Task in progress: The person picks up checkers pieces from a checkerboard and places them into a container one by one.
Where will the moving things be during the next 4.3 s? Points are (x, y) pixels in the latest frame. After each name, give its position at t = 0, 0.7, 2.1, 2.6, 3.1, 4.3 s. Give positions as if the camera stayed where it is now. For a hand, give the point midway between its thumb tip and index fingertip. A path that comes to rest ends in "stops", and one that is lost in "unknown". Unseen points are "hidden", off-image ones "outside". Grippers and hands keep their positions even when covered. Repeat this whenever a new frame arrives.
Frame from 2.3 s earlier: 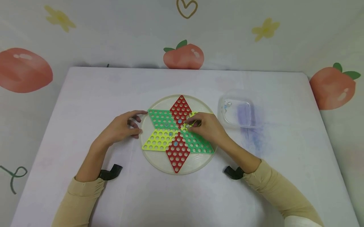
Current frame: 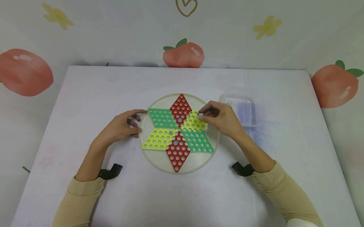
clear glass marble: (200, 115) (213, 106) (234, 102) (234, 104) (231, 105) (229, 108)
right hand: (199, 116) (212, 106) (233, 102) (234, 104) (231, 105) (229, 108)

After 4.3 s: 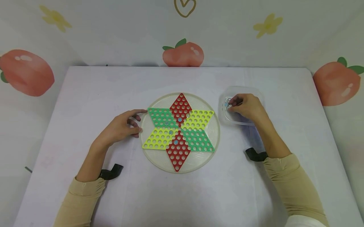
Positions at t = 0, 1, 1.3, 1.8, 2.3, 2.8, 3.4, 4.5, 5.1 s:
right hand: (229, 107) (230, 104) (231, 102) (231, 99) (227, 98) (217, 101) (203, 107) (191, 113) (187, 115)

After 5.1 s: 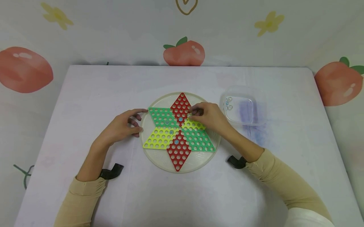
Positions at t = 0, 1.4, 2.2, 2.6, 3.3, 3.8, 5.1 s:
clear glass marble: (189, 115) (193, 113) (198, 110) (203, 108) (216, 104) (227, 102) (236, 103)
right hand: (187, 115) (190, 113) (197, 110) (203, 109) (215, 104) (224, 102) (234, 104)

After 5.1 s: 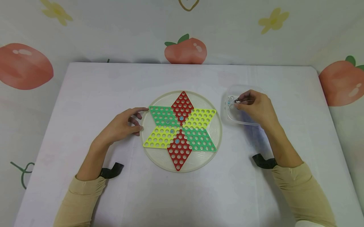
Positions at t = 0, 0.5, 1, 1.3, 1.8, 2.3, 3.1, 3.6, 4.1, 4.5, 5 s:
clear glass marble: (238, 102) (236, 103) (234, 105) (233, 105) (231, 103) (232, 103) (232, 97) stops
right hand: (237, 103) (235, 104) (233, 106) (232, 106) (231, 104) (231, 104) (235, 96) (233, 91) (221, 93) (204, 103) (192, 108)

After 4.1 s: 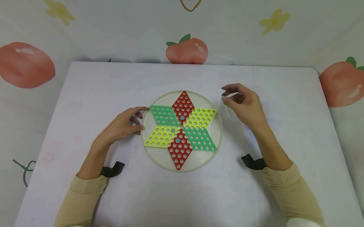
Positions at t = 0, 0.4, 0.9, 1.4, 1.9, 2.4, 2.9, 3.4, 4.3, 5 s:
blue glass marble: (182, 117) (182, 117) (182, 117) (182, 117) (182, 118) (182, 117) (184, 115) (189, 112) (202, 106) (226, 99)
right hand: (221, 93) (205, 103) (192, 108) (185, 114) (181, 117) (179, 118) (181, 115) (186, 113) (200, 106) (224, 99)

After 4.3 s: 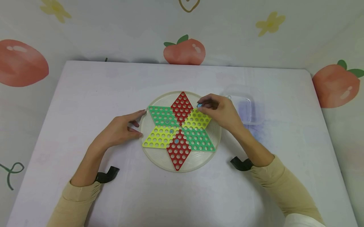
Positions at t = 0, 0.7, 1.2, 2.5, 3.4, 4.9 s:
blue glass marble: (200, 106) (223, 99) (232, 100) (233, 103) (230, 103) (229, 105)
right hand: (197, 107) (221, 99) (230, 100) (233, 104) (229, 103) (235, 98)

